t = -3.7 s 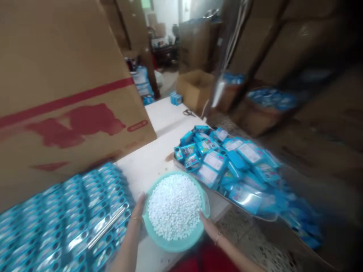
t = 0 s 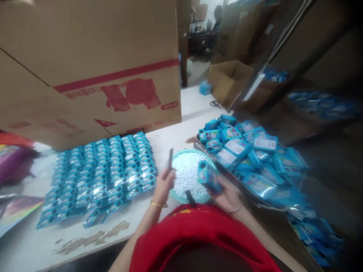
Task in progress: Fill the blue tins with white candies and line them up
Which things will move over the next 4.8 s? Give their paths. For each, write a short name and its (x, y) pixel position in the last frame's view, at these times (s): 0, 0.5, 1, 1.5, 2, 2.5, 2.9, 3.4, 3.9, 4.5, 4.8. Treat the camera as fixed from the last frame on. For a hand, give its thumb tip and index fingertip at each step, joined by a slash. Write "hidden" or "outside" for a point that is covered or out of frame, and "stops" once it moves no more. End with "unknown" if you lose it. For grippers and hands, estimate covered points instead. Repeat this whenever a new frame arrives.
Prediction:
narrow metal scoop: (170, 163) (196, 171) (171, 184) (169, 178) (182, 174) (191, 164) (198, 162) (178, 172) (186, 170) (196, 159) (176, 167)
blue candy tin: (208, 176) (216, 189) (218, 185) (214, 171) (211, 164) (202, 164) (200, 168) (208, 164) (208, 163) (199, 165) (204, 164)
left hand: (181, 175)/(180, 172) (193, 184)/(190, 181) (179, 187)/(172, 191) (167, 182)/(166, 183) (182, 177)/(181, 175) (184, 171)/(186, 168) (189, 167)/(188, 172) (175, 177)/(175, 178) (181, 175)/(181, 173) (187, 164)/(187, 168) (172, 173)/(172, 173)
right hand: (215, 177)/(213, 173) (220, 188)/(214, 183) (219, 180)/(214, 180) (216, 171)/(214, 165) (213, 169)/(214, 162) (210, 170)/(205, 162) (208, 173)/(201, 165) (212, 169)/(211, 161) (212, 169)/(211, 161) (206, 171)/(201, 163) (211, 169)/(207, 161)

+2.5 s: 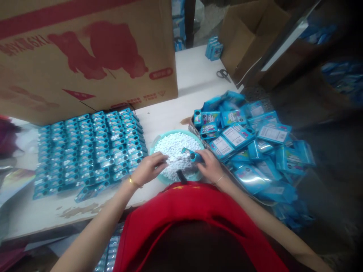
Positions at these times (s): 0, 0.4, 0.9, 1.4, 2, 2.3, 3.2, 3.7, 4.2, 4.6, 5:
narrow metal scoop: (173, 159) (180, 160) (163, 161) (171, 162) (177, 157) (159, 158) (178, 157) (161, 154) (175, 162) (179, 157) (182, 154)
blue candy tin: (191, 155) (188, 159) (197, 154) (197, 153) (187, 156) (193, 153) (190, 155) (194, 152) (198, 152) (192, 154) (189, 155)
left hand: (167, 164)/(170, 160) (172, 162)/(170, 166) (161, 164)/(162, 164) (167, 164)/(167, 161) (169, 160)/(169, 163) (156, 161)/(157, 161) (170, 161)/(171, 159) (157, 159)/(157, 159) (173, 163)/(173, 160) (171, 161)/(172, 158) (168, 156)/(168, 159)
right hand: (199, 162)/(195, 152) (196, 165)/(189, 156) (201, 161)/(201, 151) (201, 160)/(202, 151) (195, 163)/(189, 154) (200, 161)/(197, 151) (199, 163)/(192, 153) (201, 161)/(198, 151) (203, 160)/(204, 150) (200, 162)/(195, 151) (196, 162)/(191, 152)

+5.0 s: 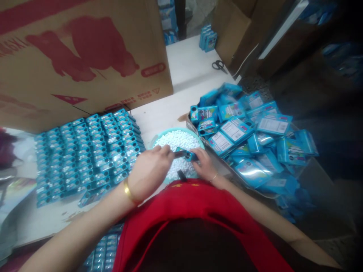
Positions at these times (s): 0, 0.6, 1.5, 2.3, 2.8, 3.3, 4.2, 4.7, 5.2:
narrow metal scoop: (179, 154) (170, 157) (177, 158) (147, 107) (131, 101) (167, 138) (173, 167) (173, 163) (177, 160)
blue candy tin: (187, 154) (198, 150) (183, 154) (150, 116) (134, 113) stops
blue candy tin: (207, 128) (207, 128) (207, 128) (207, 128) (200, 122) (181, 151) (191, 154) (196, 155) (188, 155)
left hand: (165, 158)/(165, 160) (172, 159)/(173, 158) (167, 160)/(168, 164) (143, 116)/(143, 112) (131, 107)/(130, 104) (172, 150)/(176, 142) (174, 169)/(174, 168) (169, 166)/(169, 161) (169, 164)/(171, 160)
right hand: (195, 160)/(189, 151) (200, 157)/(202, 148) (193, 161)/(187, 152) (205, 137)/(201, 127) (208, 127)/(199, 117) (184, 167)/(186, 140) unknown

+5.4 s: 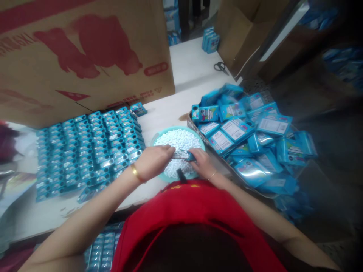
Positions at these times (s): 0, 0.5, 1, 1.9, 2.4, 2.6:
narrow metal scoop: (179, 155) (162, 157) (175, 156) (165, 150) (173, 159) (173, 157)
blue candy tin: (185, 155) (196, 152) (200, 151) (190, 153) (199, 150) (195, 152)
left hand: (170, 157)/(171, 157) (159, 160)/(160, 160) (170, 160)/(170, 156) (159, 157)/(160, 156) (173, 160)/(173, 156) (165, 160)/(166, 156)
right hand: (191, 160)/(187, 152) (196, 158)/(198, 148) (199, 157)/(203, 148) (193, 159)/(192, 150) (198, 155)/(202, 146) (196, 157)/(197, 148)

